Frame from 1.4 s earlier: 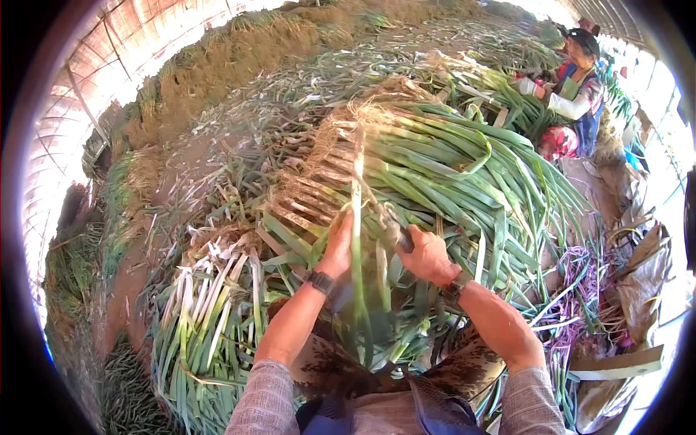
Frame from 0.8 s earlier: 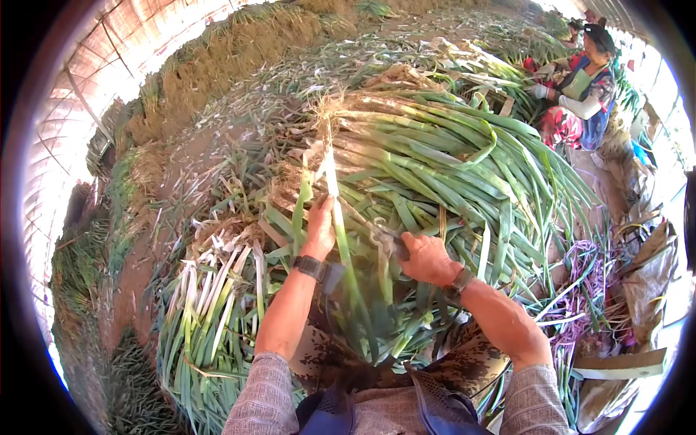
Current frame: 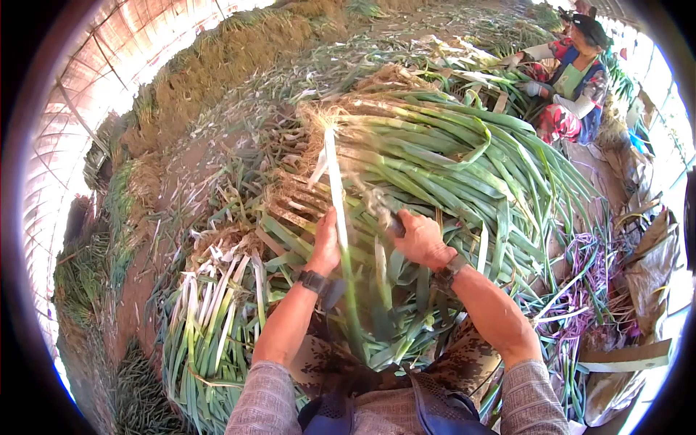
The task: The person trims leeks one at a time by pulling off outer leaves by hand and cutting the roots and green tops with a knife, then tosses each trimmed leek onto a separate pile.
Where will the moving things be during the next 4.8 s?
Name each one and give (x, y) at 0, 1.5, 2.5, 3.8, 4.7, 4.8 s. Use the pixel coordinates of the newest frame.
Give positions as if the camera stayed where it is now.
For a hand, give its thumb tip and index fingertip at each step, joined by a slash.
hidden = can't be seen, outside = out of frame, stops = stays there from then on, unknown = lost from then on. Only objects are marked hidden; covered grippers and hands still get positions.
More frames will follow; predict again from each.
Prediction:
knife with dark handle: (381, 211) (401, 259) (390, 253) (423, 275) (428, 262) (427, 263)
slender leek: (343, 234) (359, 273) (369, 295) (191, 328) (186, 352) (186, 352)
left hand: (331, 205)/(342, 211) (363, 260)/(359, 259) (367, 277)/(368, 277) (206, 261)/(207, 261) (315, 202)/(321, 197) (320, 203)/(326, 199)
right hand: (390, 226)/(400, 218) (415, 273)/(423, 259) (405, 270)/(413, 257) (452, 286)/(456, 272) (451, 281)/(451, 268) (450, 280)/(452, 266)

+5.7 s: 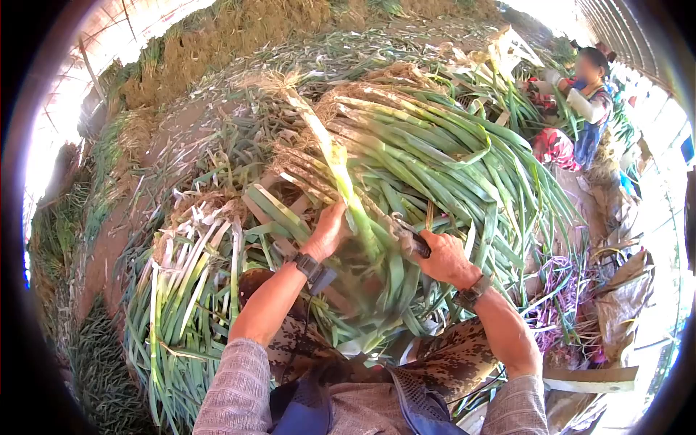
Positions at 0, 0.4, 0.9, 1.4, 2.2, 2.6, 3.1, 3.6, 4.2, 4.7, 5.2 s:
knife with dark handle: (400, 232) (407, 243) (403, 216) (395, 216) (382, 221) (388, 248) (379, 229) (377, 235) (390, 250) (385, 257) (388, 233)
thick leek: (350, 201) (355, 207) (360, 199) (339, 201) (334, 203) (310, 198) (321, 199) (332, 205) (329, 222) (326, 233) (323, 213)
left hand: (344, 194)/(354, 198) (346, 199)/(358, 202) (345, 180)/(343, 172) (343, 176)/(342, 177) (327, 183)/(327, 177) (279, 161)/(289, 160) (295, 152)/(321, 162) (315, 170)/(322, 177) (322, 193)/(309, 183) (316, 207)/(309, 209) (296, 157)/(298, 156)
right hand: (415, 249)/(422, 238) (422, 258)/(427, 245) (412, 235)/(420, 221) (403, 234)/(411, 222) (396, 231)/(399, 221) (404, 258)/(404, 245) (397, 246)/(400, 231) (398, 247)/(399, 232) (415, 266)/(416, 256) (414, 266)/(415, 259) (408, 251)/(409, 237)

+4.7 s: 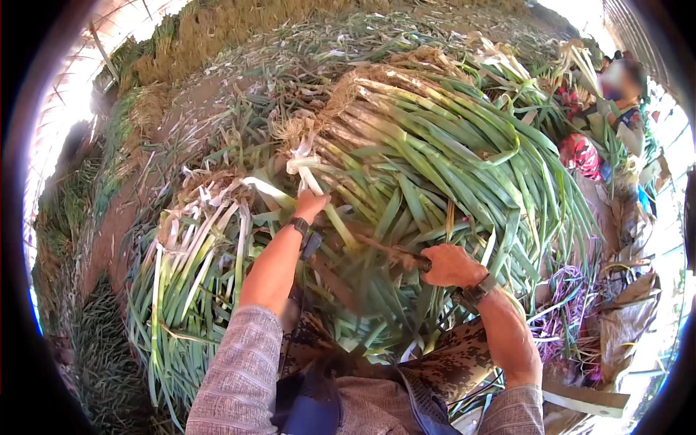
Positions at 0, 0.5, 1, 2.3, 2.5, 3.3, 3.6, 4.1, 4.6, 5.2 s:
knife with dark handle: (398, 257) (404, 233) (397, 192) (400, 186) (396, 206) (408, 260) (403, 247) (396, 211) (381, 193) (380, 203)
thick leek: (337, 223) (335, 205) (359, 199) (363, 204) (365, 207) (349, 218) (357, 221) (355, 216) (360, 220) (342, 222)
left hand: (329, 194)/(321, 196) (309, 143)/(312, 141) (339, 161)/(347, 158) (349, 165)/(357, 168) (354, 171)/(361, 173) (320, 145)/(327, 147) (326, 143)/(339, 147) (322, 143)/(331, 143) (336, 147)/(335, 145) (302, 128)/(315, 136)
right hand: (428, 270)/(429, 262) (423, 254)/(425, 239) (406, 217)/(414, 206) (410, 205)/(419, 194) (414, 224)/(417, 210) (433, 272)/(434, 262) (428, 265)/(432, 252) (412, 232)/(421, 222) (389, 211)/(398, 199) (393, 218)/(398, 205)

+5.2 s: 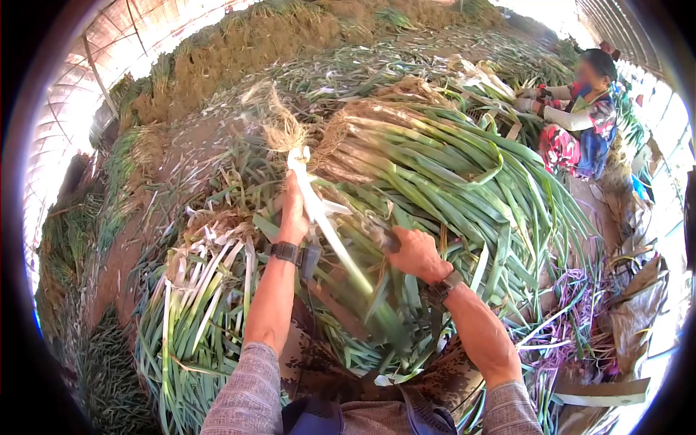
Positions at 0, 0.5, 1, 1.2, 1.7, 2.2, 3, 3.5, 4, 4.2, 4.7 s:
knife with dark handle: (375, 233) (376, 225) (377, 239) (373, 241) (377, 237) (374, 243) (372, 248) (370, 256) (376, 244) (377, 247) (398, 258)
thick leek: (341, 253) (355, 261) (342, 262) (343, 265) (342, 263) (340, 268) (337, 270) (343, 270) (336, 269) (346, 268) (361, 266)
left hand: (298, 169)/(311, 175) (327, 182)/(326, 189) (303, 166)/(314, 180) (295, 164)/(309, 177) (297, 172)/(307, 171) (309, 175)/(310, 181) (292, 174)/(296, 172) (306, 188)/(314, 191) (310, 183)/(310, 186) (318, 196)/(290, 181) (352, 262)/(365, 270)
right hand: (388, 246)/(392, 233) (385, 245)/(391, 233) (392, 253)/(396, 241) (390, 255)/(394, 244) (387, 253)/(391, 240) (391, 259)/(392, 246) (387, 264)/(388, 249) (391, 266)/(392, 251) (391, 260)/(390, 245) (393, 261)/(396, 249) (412, 271)/(420, 260)

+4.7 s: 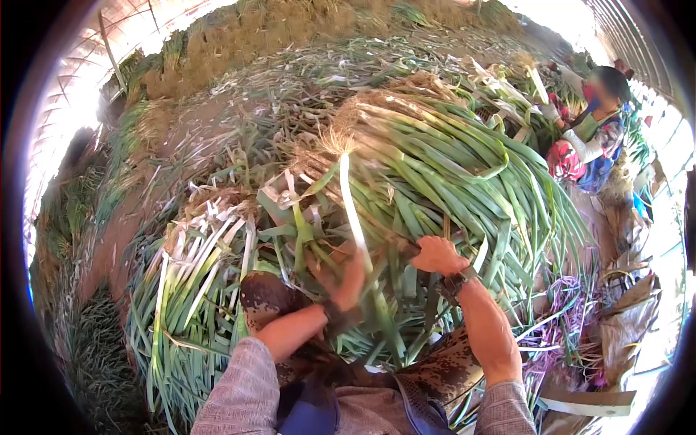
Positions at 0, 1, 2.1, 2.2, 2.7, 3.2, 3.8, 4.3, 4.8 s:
knife with dark handle: (399, 244) (394, 241) (398, 235) (398, 241) (392, 226) (396, 232) (397, 233) (395, 231) (390, 214)
thick leek: (362, 248) (189, 234) (172, 243) stops
small leek: hidden hidden (319, 196) (319, 196) (319, 196) (319, 196) (319, 196) (328, 208) (341, 200)
left hand: (353, 244)/(365, 254) (211, 207)/(208, 211) (327, 207)/(330, 208) (336, 213)/(339, 212) (344, 216)/(347, 215) (339, 208)/(346, 206) (350, 212)/(352, 208) (328, 201)/(328, 203) (323, 184)/(333, 183)
right hand: (413, 257)/(420, 247) (409, 261)/(415, 252) (414, 252)/(421, 241) (418, 253)/(424, 244) (408, 239)/(414, 234) (417, 242)/(422, 235) (414, 242)/(421, 234) (411, 243)/(416, 234) (399, 226)/(405, 218)

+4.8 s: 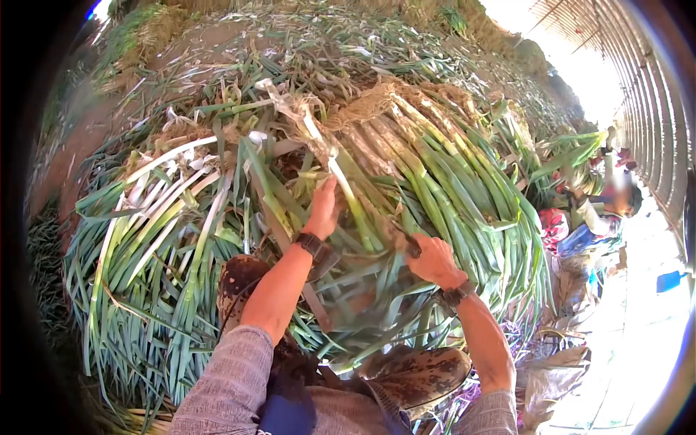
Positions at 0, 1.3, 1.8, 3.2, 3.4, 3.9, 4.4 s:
knife with dark handle: (398, 234) (372, 167) (401, 166) (422, 276) (455, 256) (492, 272) (501, 278)
small leek: (352, 201) (342, 174) (352, 172) (101, 192) (160, 188) hidden hidden
bunch of untrimmed leeks: (424, 185) (424, 185) (424, 185) (424, 185) (424, 185) (449, 195) (436, 210)
left hand: (333, 172)/(343, 174) (329, 152)/(340, 152) (349, 152)/(352, 148) (120, 141)/(113, 136) (211, 165)/(203, 167) (452, 192)/(455, 178) (453, 215)/(450, 200)
right hand: (405, 251)/(412, 243) (380, 187)/(395, 178) (401, 196)/(414, 168) (431, 298)/(438, 288) (454, 285)/(457, 281) (495, 294)/(498, 291) (505, 304)/(509, 299)

